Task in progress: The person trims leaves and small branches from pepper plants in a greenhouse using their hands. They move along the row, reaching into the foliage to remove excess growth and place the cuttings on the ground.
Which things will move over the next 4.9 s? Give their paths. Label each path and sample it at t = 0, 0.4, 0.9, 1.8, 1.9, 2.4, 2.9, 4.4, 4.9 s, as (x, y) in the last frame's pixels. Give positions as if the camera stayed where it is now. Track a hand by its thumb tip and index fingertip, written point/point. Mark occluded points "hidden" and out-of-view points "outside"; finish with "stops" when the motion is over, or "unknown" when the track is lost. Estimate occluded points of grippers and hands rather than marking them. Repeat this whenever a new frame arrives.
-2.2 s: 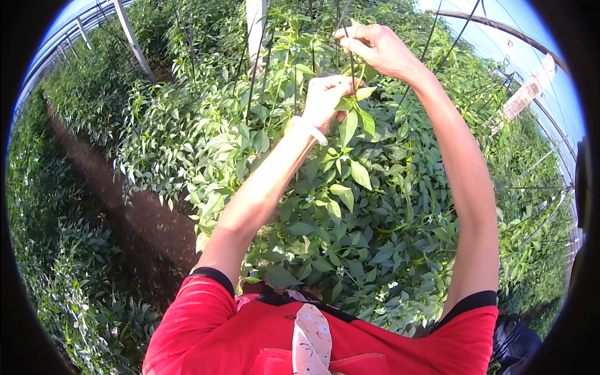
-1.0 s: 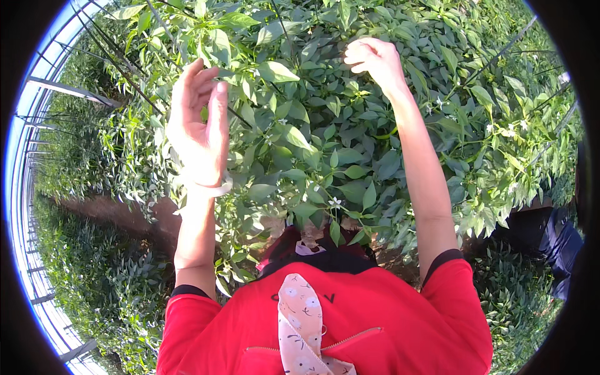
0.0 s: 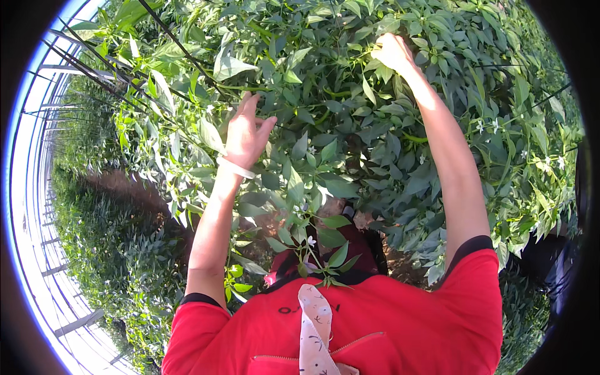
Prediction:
flowering pepper branch: (314, 242) (314, 242) (314, 242) (314, 242) (314, 242) (314, 242) (336, 230) (234, 152) (307, 117)
black support string: hidden hidden hidden hidden hidden hidden hidden (359, 61) (331, 63)
left hand: (273, 119)/(255, 95) (273, 124)/(258, 101) (281, 130)/(271, 107) (268, 225)/(272, 211) (243, 227)/(247, 214) (215, 238)/(218, 234) (316, 232)/(333, 220) (243, 146)/(249, 136) (300, 107)/(303, 102)
right hand: (373, 52)/(378, 48) (360, 35)/(356, 36) (382, 50)/(378, 44) (296, 143)/(292, 136) (306, 171)/(301, 155) (361, 227)/(347, 193) (350, 196)/(345, 184) (348, 73)/(350, 94) (331, 96)/(330, 113)

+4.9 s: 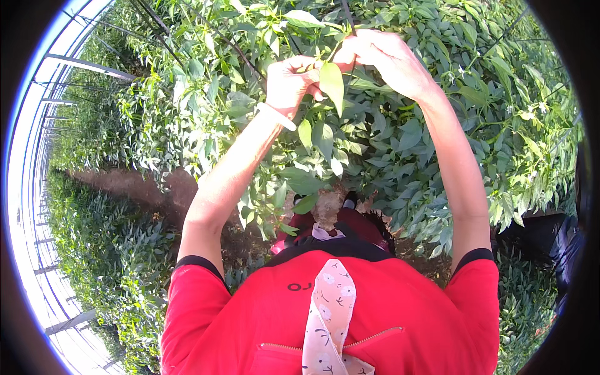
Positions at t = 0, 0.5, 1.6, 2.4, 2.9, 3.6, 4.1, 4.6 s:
flowering pepper branch: (326, 70) (325, 65) (337, 70) (311, 52) (316, 48) (318, 43) (327, 82) (327, 82)
black support string: (350, 21) (339, 7) outside outside outside outside hidden hidden
leafy pepper branch: (281, 202) (281, 202) (281, 202) (281, 202) (281, 202) (281, 202) (281, 202) (233, 193)
left hand: (318, 67)/(320, 64) (333, 66)/(330, 56) (332, 78)/(337, 73) (323, 73)/(321, 61) (333, 65)/(335, 60) (328, 66)/(328, 53) (245, 219)/(246, 213) (221, 185)/(223, 171)
right hand: (351, 41)/(348, 61) (337, 33)/(338, 53) (332, 16)/(337, 32) (317, 15)/(322, 24) (299, 20)/(299, 19) (336, 17)/(321, 3) (325, 172)/(318, 150) (288, 150)/(275, 137)

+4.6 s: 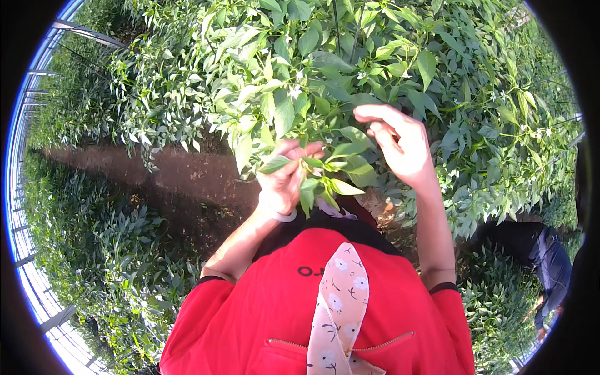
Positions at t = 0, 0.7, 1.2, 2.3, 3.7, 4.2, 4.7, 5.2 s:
leafy pepper branch: (319, 169) (165, 85) (290, 100) (280, 26) (368, 85) (345, 73) (288, 106) hidden
black support string: hidden (419, 90) (398, 97) (430, 83) (384, 25) (444, 22) hidden hidden
left hand: (293, 158)/(295, 141) (184, 82)/(190, 76) (276, 110)/(284, 105) (276, 26)/(284, 31) (366, 93)/(374, 92) (344, 82)/(349, 78) (288, 204)/(294, 199) (229, 149)/(234, 146)
right hand: (377, 129)/(366, 113) (405, 113)/(399, 129) (375, 133)/(365, 142) (414, 110)/(399, 119) (365, 58)/(356, 58) (424, 74)/(400, 73) (370, 175)/(364, 172) (234, 140)/(248, 121)

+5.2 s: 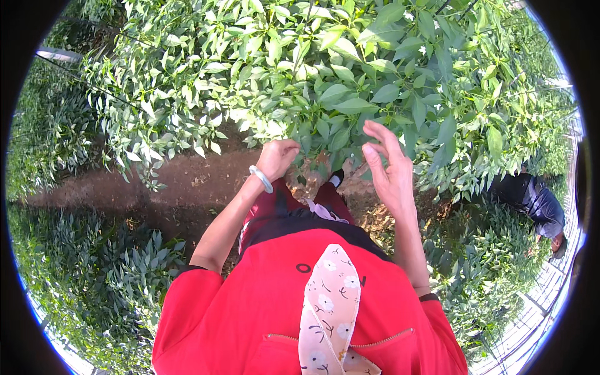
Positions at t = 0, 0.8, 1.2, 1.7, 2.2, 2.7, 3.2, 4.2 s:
tall leafy pepper stem: (417, 47) (403, 31) (402, 58) (422, 80) (460, 11) outside (482, 19) outside
left hand: (295, 150)/(296, 146) (386, 44)/(390, 44) (378, 36)/(379, 27) (466, 60)/(464, 53) (453, 49)/(457, 20) (456, 18)/(454, 6) (478, 34)/(475, 22) outside
right hand: (368, 147)/(373, 125) (408, 56)/(405, 49) (406, 72)/(404, 67) (400, 93)/(402, 84) (486, 38)/(483, 23) outside outside/(483, 3) (516, 6)/outside

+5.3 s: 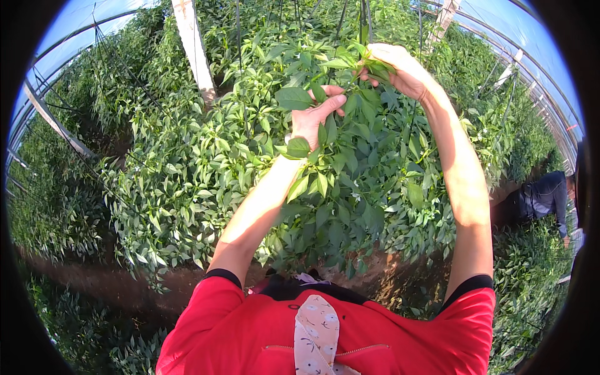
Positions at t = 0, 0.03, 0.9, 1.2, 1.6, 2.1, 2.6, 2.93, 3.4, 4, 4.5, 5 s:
tall leafy pepper stem: (342, 80) (341, 79) (338, 86) (320, 134) (320, 134) (320, 134) (320, 134) (320, 134) hidden hidden hidden hidden
black support string: (364, 33) (363, 32) (351, 39) (339, 69) hidden hidden hidden hidden hidden hidden hidden hidden
black support string: hidden hidden hidden hidden hidden hidden hidden hidden (293, 67) (256, 98) (264, 108) (264, 112)
left hand: (341, 98)/(338, 91) (339, 96)/(337, 90) (357, 99)/(354, 91) (274, 122)/(275, 109) (273, 251)/(277, 250) (255, 260)/(259, 258) (245, 272)/(247, 271) (233, 260)/(237, 258) (239, 106)/(244, 101) (268, 112)/(275, 108) (271, 103)/(269, 100) (271, 108)/(270, 105)
right hand: (369, 48)/(361, 60) (369, 48)/(360, 60) (353, 67)/(374, 66) (384, 80)/(395, 65) (323, 175)/(331, 173) (322, 160)/(322, 156) (258, 160)/(264, 149) (267, 164)/(263, 167) (235, 139)/(260, 127) (246, 117)/(243, 123) (250, 130)/(244, 138) (250, 130)/(244, 138)

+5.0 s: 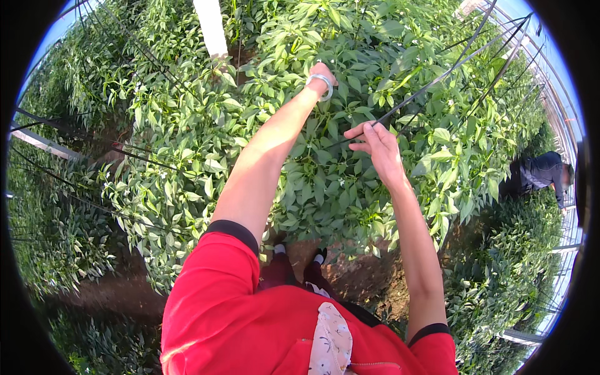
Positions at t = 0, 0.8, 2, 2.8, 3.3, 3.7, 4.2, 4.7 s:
slender pepper branch: (323, 67) (328, 99) (381, 111) hidden hidden hidden hidden hidden
black support string: (398, 108) (385, 87) (430, 73) (438, 120) hidden hidden hidden hidden
left hand: (332, 81)/(330, 77) (322, 94)/(325, 95) (378, 119)/(385, 120) (257, 220)/(244, 204) (265, 215)/(266, 205) (240, 191)/(226, 182) (239, 169)/(237, 168) (281, 182)/(284, 183)
right hand: (368, 123)/(354, 131) (349, 105)/(338, 111) (393, 89)/(395, 94) (323, 165)/(318, 157) (362, 147)/(356, 143) (362, 141)/(359, 138) (370, 148)/(365, 144) (344, 150)/(340, 143)

